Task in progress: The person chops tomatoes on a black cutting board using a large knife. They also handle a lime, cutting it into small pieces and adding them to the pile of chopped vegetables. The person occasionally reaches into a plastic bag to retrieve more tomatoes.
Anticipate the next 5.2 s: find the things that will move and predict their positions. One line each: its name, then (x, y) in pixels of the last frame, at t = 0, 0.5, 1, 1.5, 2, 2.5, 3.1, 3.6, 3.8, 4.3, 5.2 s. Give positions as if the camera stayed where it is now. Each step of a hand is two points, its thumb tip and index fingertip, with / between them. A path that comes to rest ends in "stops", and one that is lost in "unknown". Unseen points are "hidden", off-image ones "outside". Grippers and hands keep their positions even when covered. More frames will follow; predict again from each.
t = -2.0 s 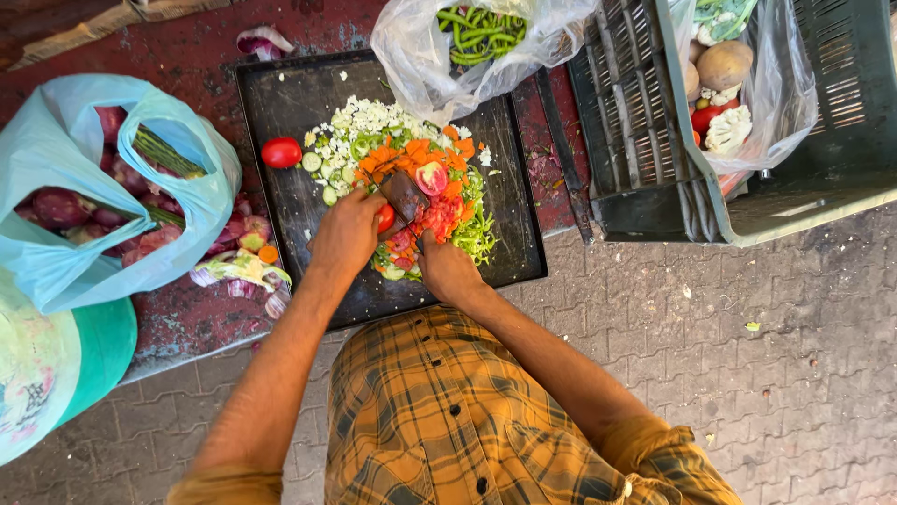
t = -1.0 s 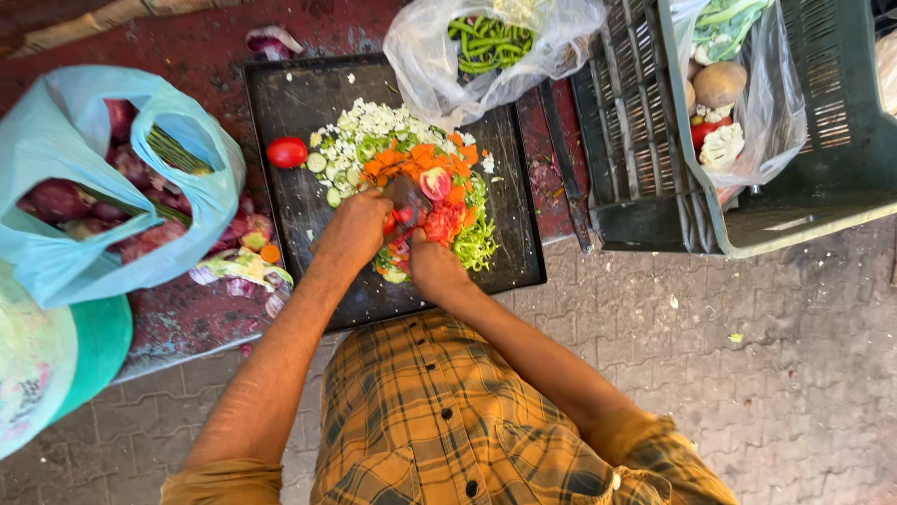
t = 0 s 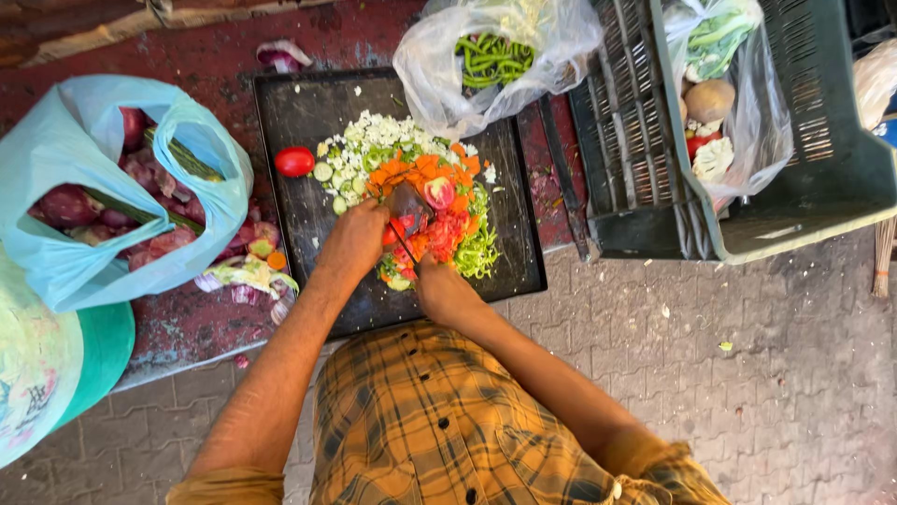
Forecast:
right hand: (419, 280)/(430, 263) (412, 265)/(423, 257) (430, 274)/(435, 261) (419, 262)/(424, 258) (420, 264)/(420, 262) (422, 288)/(433, 276) (409, 273)/(421, 265) (420, 267)/(430, 254) (424, 271)/(434, 258) (431, 276)/(431, 268) (413, 268)/(421, 263)

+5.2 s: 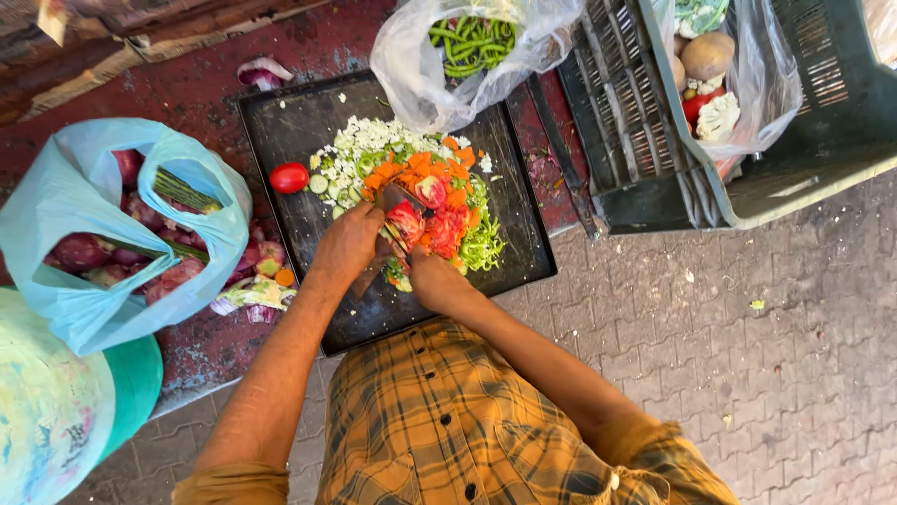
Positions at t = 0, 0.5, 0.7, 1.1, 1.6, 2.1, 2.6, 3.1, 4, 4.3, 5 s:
large black knife: (397, 240) (394, 237) (395, 238) (411, 240) (474, 235) (481, 237) (481, 254) (467, 230) (400, 243) stops
red tomato half: (402, 222) (402, 221) (401, 224) (410, 223) (436, 233) (436, 233) (436, 233) (436, 233) hidden hidden hidden
tomato half with pale core: (430, 191) (430, 191) (430, 191) (430, 191) (430, 191) (430, 191) (425, 189) (377, 229) (376, 237) stops
left hand: (366, 230)/(374, 223) (367, 229)/(374, 221) (367, 229)/(376, 219) (391, 233)/(390, 228) (397, 264)/(370, 224) (413, 226)/(397, 180) (425, 185)/(420, 177) (385, 249)/(377, 233) (364, 230)/(374, 229) (365, 228)/(375, 222) (374, 238)/(373, 225)
right hand: (413, 267)/(421, 261) (412, 267)/(419, 259) (410, 272)/(421, 259) (429, 275)/(441, 263) (487, 279)/(498, 267) (489, 283)/(495, 279) (478, 293)/(489, 282) (484, 270)/(495, 262) (422, 270)/(423, 260) (414, 264)/(418, 260) (419, 282)/(426, 270)

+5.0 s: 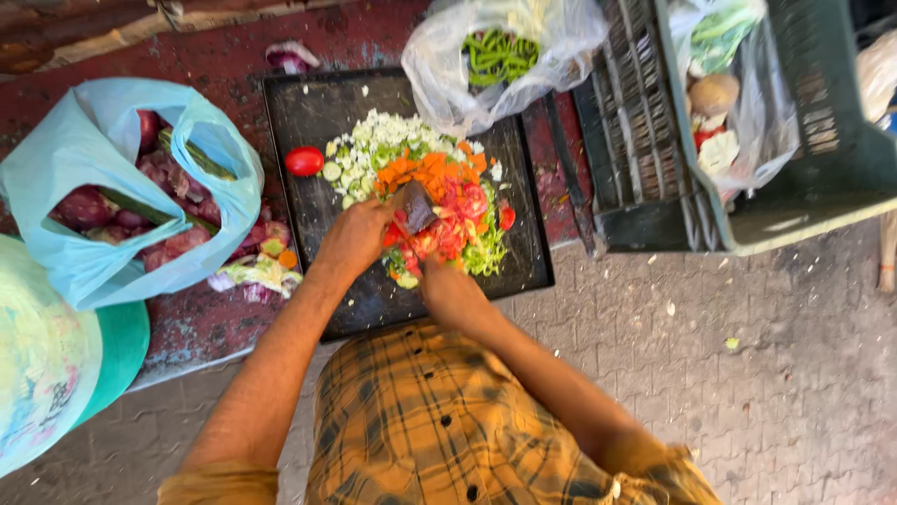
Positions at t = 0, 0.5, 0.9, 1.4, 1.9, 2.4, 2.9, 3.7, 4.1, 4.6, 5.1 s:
large black knife: (411, 244) (404, 246) (405, 253) (403, 247) (400, 241) (396, 241) (389, 221) (420, 229) (424, 233) (421, 241) (413, 237)
tomato half with pale core: (391, 234) (394, 236) (392, 239) (390, 234) (390, 231) (390, 227) (393, 226) (425, 217) (420, 220) stops
left hand: (389, 235)/(389, 223) (383, 225)/(394, 216) (390, 237)/(390, 222) (376, 227)/(389, 215) (379, 231)/(384, 206) (373, 223)/(377, 216) (384, 233)/(382, 219) (395, 222)/(392, 222) (393, 227)/(397, 222) (399, 234)/(392, 227) (387, 225)/(394, 220)
right hand: (426, 283)/(433, 272) (419, 273)/(428, 261) (421, 288)/(430, 266) (423, 285)/(431, 276) (409, 291)/(415, 269) (408, 272)/(418, 260) (407, 268)/(416, 264) (440, 272)/(452, 262) (454, 276)/(453, 261) (437, 286)/(450, 266) (429, 270)/(435, 258)

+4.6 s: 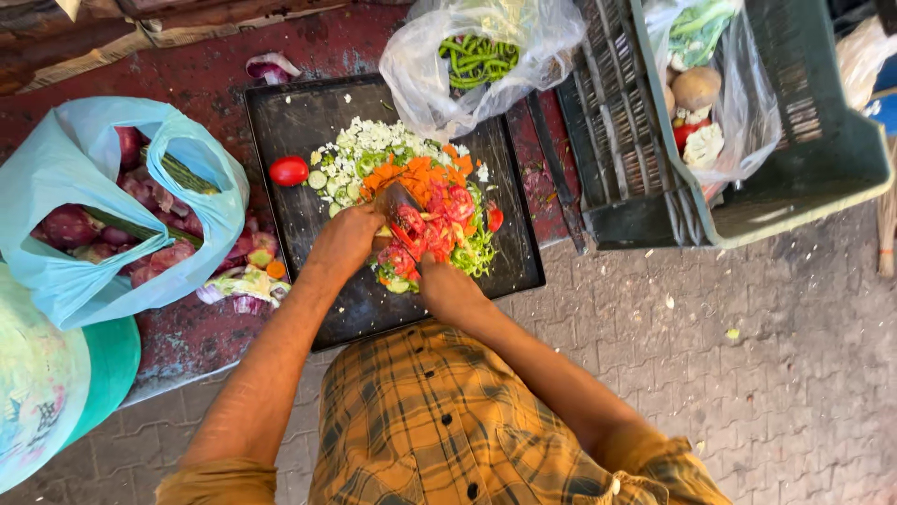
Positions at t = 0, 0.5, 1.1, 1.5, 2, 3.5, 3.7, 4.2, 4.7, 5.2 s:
large black knife: (405, 247) (397, 243) (389, 237) (398, 244) (394, 249) (391, 245) (387, 243) (409, 243) (461, 196) (457, 210)
tomato half with pale core: (402, 227) (399, 229) (399, 230) (395, 228) (394, 229) (391, 225) (392, 224) (405, 223) (420, 241) (420, 241)
left hand: (382, 241)/(374, 234) (369, 232)/(375, 227) (366, 232)/(374, 228) (382, 242)/(370, 231) (373, 241)/(370, 224) (363, 231)/(369, 222) (362, 232)/(368, 222) (387, 251)/(393, 247) (375, 256)/(349, 216) (351, 252)/(333, 205)
right hand: (422, 291)/(435, 270) (414, 275)/(420, 262) (414, 273)/(420, 263) (419, 285)/(428, 265) (415, 283)/(425, 263) (415, 287)/(426, 274) (408, 279)/(419, 266) (423, 275)/(433, 266) (473, 252)/(488, 242) (461, 259)/(473, 243)

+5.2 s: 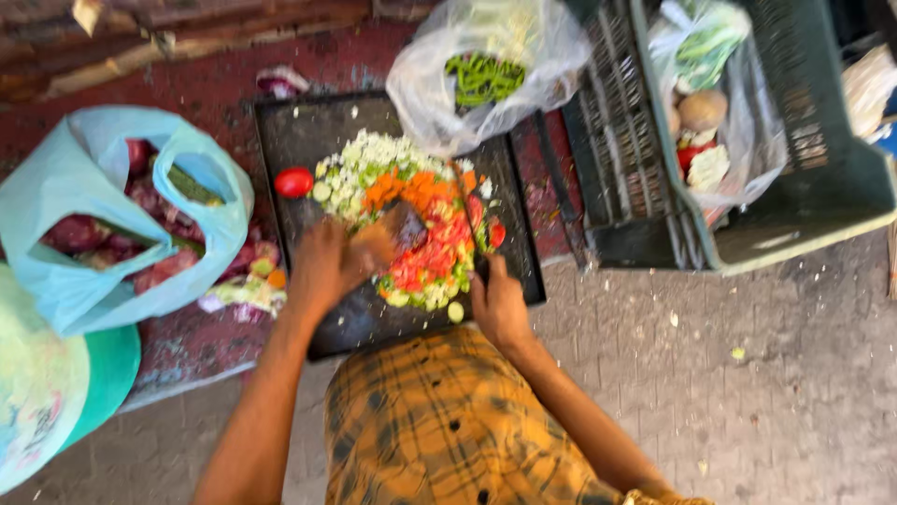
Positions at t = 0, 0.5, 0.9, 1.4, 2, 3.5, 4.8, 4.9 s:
large black knife: (469, 224) (450, 260) (408, 248) (388, 238) (399, 268) (438, 251) (439, 265) (430, 256)
whole red plum tomato: (293, 182) (323, 182) (381, 249) (383, 249) (382, 250) (406, 242) (388, 246) (391, 242)
left hand: (364, 264)/(348, 217) (333, 195)/(320, 167) (378, 239)/(362, 241) (385, 251)/(369, 239) (387, 249)/(371, 235) (404, 240)/(388, 233) (386, 258)/(383, 226) (385, 256)/(390, 228)
right hand: (473, 273)/(485, 258) (460, 302)/(469, 294) (424, 292)/(436, 284) (404, 283)/(416, 273) (416, 317)/(432, 309) (445, 277)/(454, 270) (460, 299)/(471, 283) (454, 297)/(465, 285)

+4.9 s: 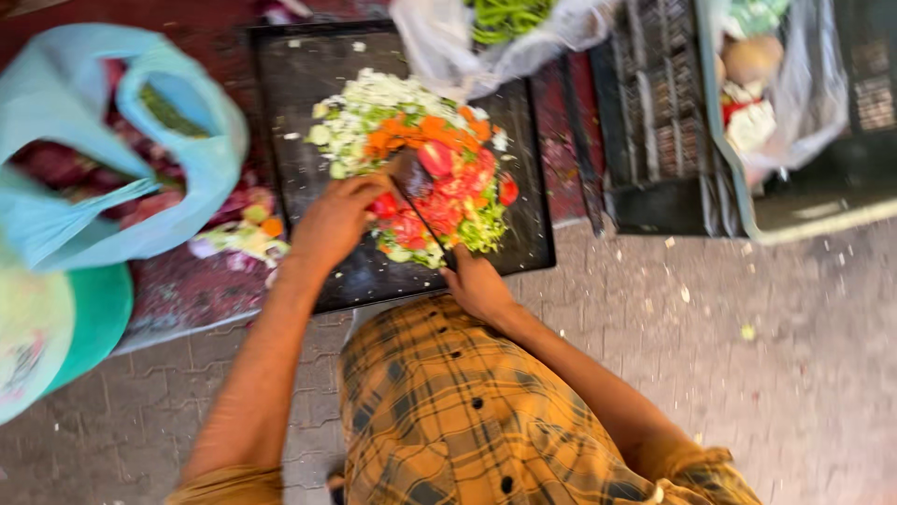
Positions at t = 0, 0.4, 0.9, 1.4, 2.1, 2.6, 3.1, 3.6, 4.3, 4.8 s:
large black knife: (423, 223) (411, 218) (404, 213) (399, 208) (398, 211) (395, 205) (393, 202) (392, 205) hidden hidden
whole red plum tomato: (384, 205) (379, 191) (382, 195) (381, 195) (380, 196) (384, 194) (385, 185) (387, 187) (410, 189) (394, 196)
left hand: (375, 220)/(383, 188) (378, 206)/(376, 177) (371, 193)/(381, 193) (369, 196)/(378, 190) (366, 188)/(377, 183) (370, 190)/(378, 187) (370, 192)/(381, 184) (369, 191)/(382, 181) (390, 196)/(398, 182) (381, 206)/(378, 196)
right hand: (445, 269)/(457, 258) (421, 252)/(436, 241) (412, 244)/(425, 237) (416, 236)/(418, 230) (412, 246)/(422, 232) (406, 230)/(413, 230) (405, 236)/(412, 228) (405, 238)/(411, 231) (400, 249)/(396, 221) (397, 255)/(391, 235)

